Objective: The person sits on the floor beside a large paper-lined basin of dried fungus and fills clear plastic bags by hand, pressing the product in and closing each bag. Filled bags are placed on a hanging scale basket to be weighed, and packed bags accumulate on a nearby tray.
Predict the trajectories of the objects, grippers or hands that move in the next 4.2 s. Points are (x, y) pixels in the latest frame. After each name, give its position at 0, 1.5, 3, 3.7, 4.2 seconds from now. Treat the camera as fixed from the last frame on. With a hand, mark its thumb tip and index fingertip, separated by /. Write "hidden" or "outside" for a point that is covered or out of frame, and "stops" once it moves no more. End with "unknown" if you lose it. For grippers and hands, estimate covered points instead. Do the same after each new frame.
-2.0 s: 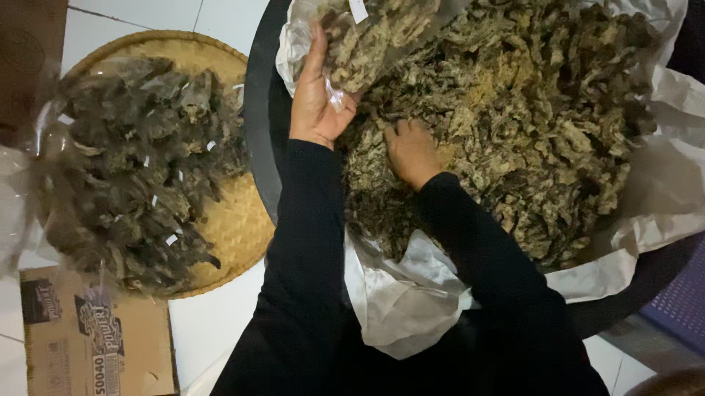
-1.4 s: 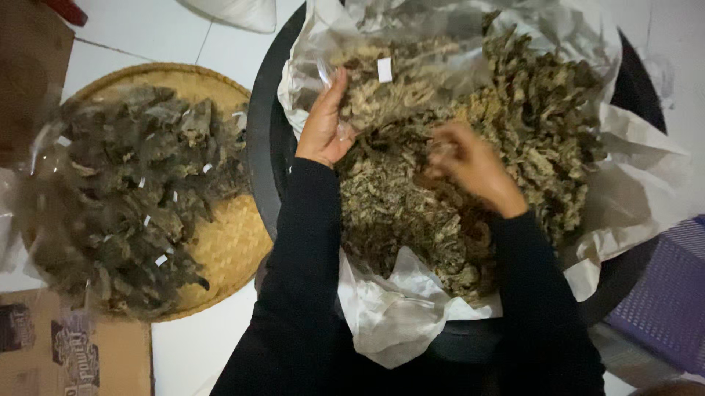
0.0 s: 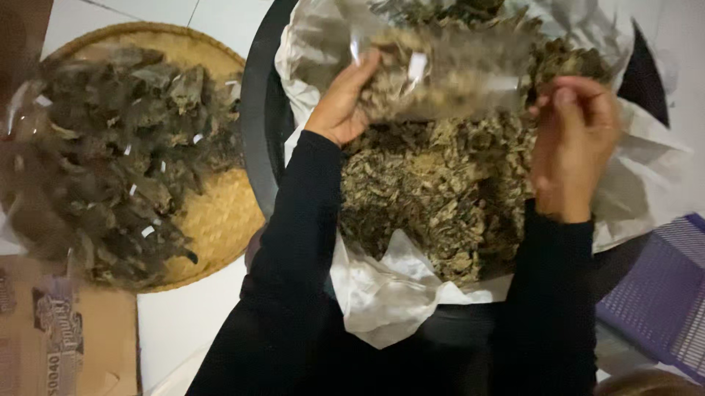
clear plastic bag of dried fungus: (435, 73) (377, 57) (436, 106) (436, 107) (440, 113)
left hand: (367, 60)/(376, 52) (330, 48)/(341, 34) (391, 75)/(391, 70) (394, 75)/(403, 74) (408, 81)/(408, 75)
right hand: (559, 94)/(559, 88) (355, 217)/(344, 201) (508, 135)/(497, 126) (473, 150)/(469, 126) (487, 142)/(480, 129)

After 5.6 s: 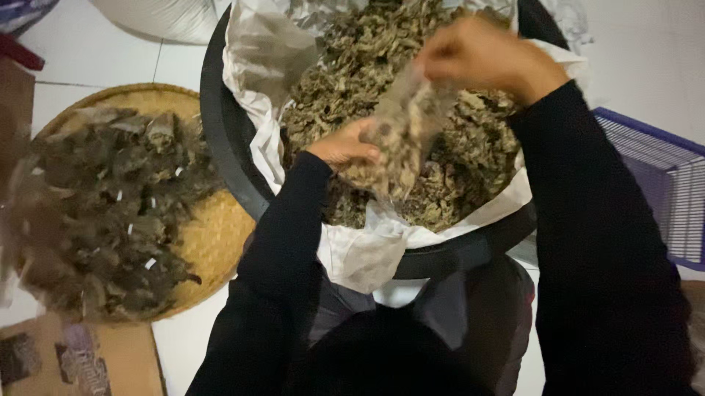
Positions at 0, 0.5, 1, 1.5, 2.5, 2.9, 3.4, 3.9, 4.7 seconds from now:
clear plastic bag of dried fungus: (402, 134) (310, 78) (311, 83) (318, 89) (318, 89) (347, 87) (387, 127) (381, 123) (330, 79)
left hand: (379, 152)/(388, 121) (303, 87)/(292, 67) (308, 88)/(296, 70) (314, 92)/(295, 68) (317, 92)/(295, 64) (347, 114)/(339, 82) (371, 154)/(365, 115) (368, 151)/(376, 119) (336, 94)/(310, 65)
right hand: (426, 70)/(422, 66) (365, 183)/(352, 167) (375, 147)/(370, 141) (397, 101)/(403, 101) (365, 178)/(363, 175) (416, 88)/(420, 81) (423, 95)/(423, 88) (418, 85)/(412, 78) (378, 154)/(363, 148)

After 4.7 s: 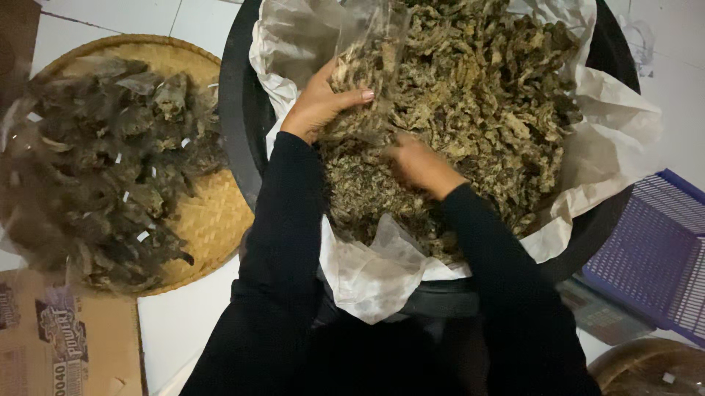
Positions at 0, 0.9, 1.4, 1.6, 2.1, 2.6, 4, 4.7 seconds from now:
clear plastic bag of dried fungus: (367, 75) (421, 144) (414, 137) (415, 146) (398, 92) (443, 138) (645, 302) (640, 301)
left hand: (371, 95)/(347, 53) (396, 169)/(406, 128) (398, 166)/(401, 121) (394, 172)/(405, 133) (391, 126)/(391, 74) (426, 156)/(424, 97) (318, 179)/(314, 158) (327, 190)/(320, 166)
right hand: (401, 163)/(386, 153) (452, 117)/(460, 109) (447, 129)/(451, 122) (446, 135)/(438, 127) (589, 83)/(597, 76) (486, 168)/(483, 121) (677, 317)/(694, 306) outside

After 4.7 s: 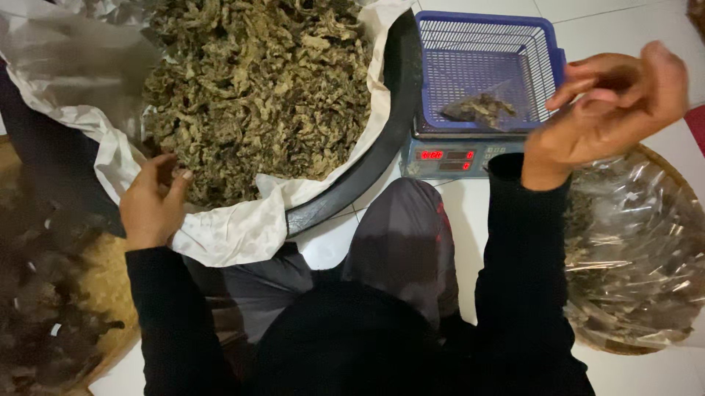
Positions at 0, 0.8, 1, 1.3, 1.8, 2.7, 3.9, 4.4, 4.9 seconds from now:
clear plastic bag of dried fungus: (480, 109) (480, 109) (480, 109) (477, 113) (481, 112) (478, 112) (649, 182) (637, 176) (601, 190)
left hand: (186, 174)/(168, 158) (194, 179)/(175, 162) (192, 181)/(175, 165) (190, 181)/(175, 165) (192, 179)/(175, 164) (191, 182)/(175, 165) (154, 190)/(135, 184) (162, 180)/(150, 173) (153, 184)/(136, 173)
right hand: (599, 110)/(642, 58) (604, 85)/(608, 75) (543, 115)/(547, 110) (500, 119)/(507, 107) (535, 116)/(536, 115) (545, 132)/(554, 107) (692, 166)/(693, 169) (695, 162)/(690, 167) (666, 173)/(688, 176)

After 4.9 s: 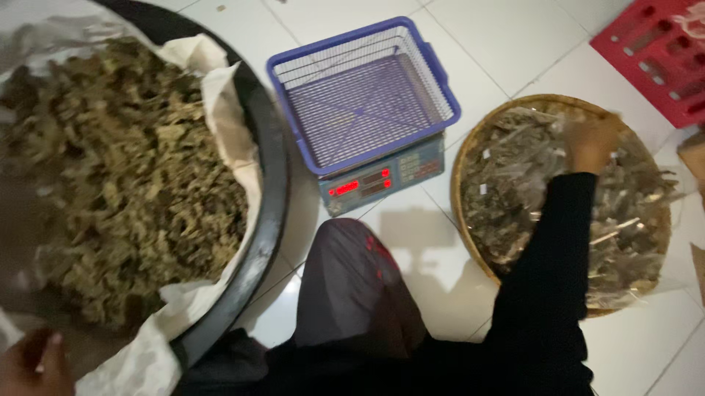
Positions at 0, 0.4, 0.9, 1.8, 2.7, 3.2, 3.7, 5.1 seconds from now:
empty clear plastic bag: hidden hidden hidden hidden hidden outside (95, 216) (58, 204)
left hand: (64, 319)/(43, 315) outside outside outside outside outside (15, 191)/(21, 195) (64, 209)/(36, 206)
right hand: (582, 110)/(604, 106) (348, 47)/(349, 37) (130, 183)/(100, 171) (142, 169)/(139, 162) (138, 175)/(138, 169) (138, 171)/(138, 165) (99, 78)/(97, 76) (41, 188)/(34, 184)

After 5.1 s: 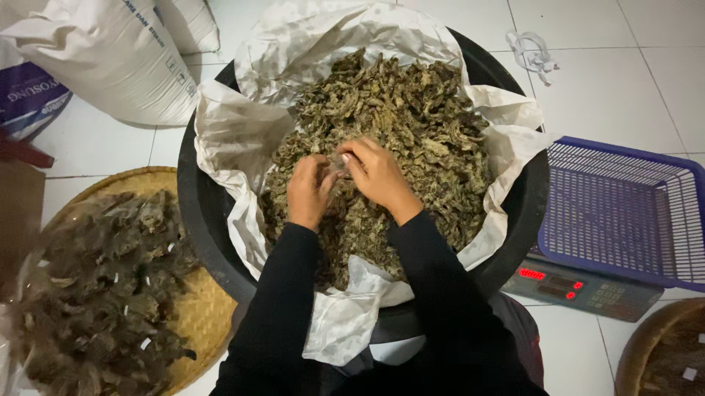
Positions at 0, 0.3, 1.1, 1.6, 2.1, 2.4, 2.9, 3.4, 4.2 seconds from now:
empty clear plastic bag: (339, 171) (334, 179) (318, 193) (327, 148) (345, 134) (345, 125) (346, 137) (324, 171) (338, 188)
left hand: (334, 173)/(325, 163) (339, 178)/(329, 171) (376, 207)/(385, 203) (358, 190)/(366, 182) (359, 185)/(369, 182) (355, 181)/(365, 178) (356, 180)/(338, 149) (283, 143)/(294, 145) (307, 147)/(303, 130)
right hand: (346, 157)/(341, 151) (339, 167)/(346, 166) (379, 193)/(360, 181) (361, 172)/(336, 154) (356, 152)/(342, 132) (358, 158)/(347, 121) (358, 147)/(346, 122) (330, 182)/(309, 162) (312, 184)/(303, 148)

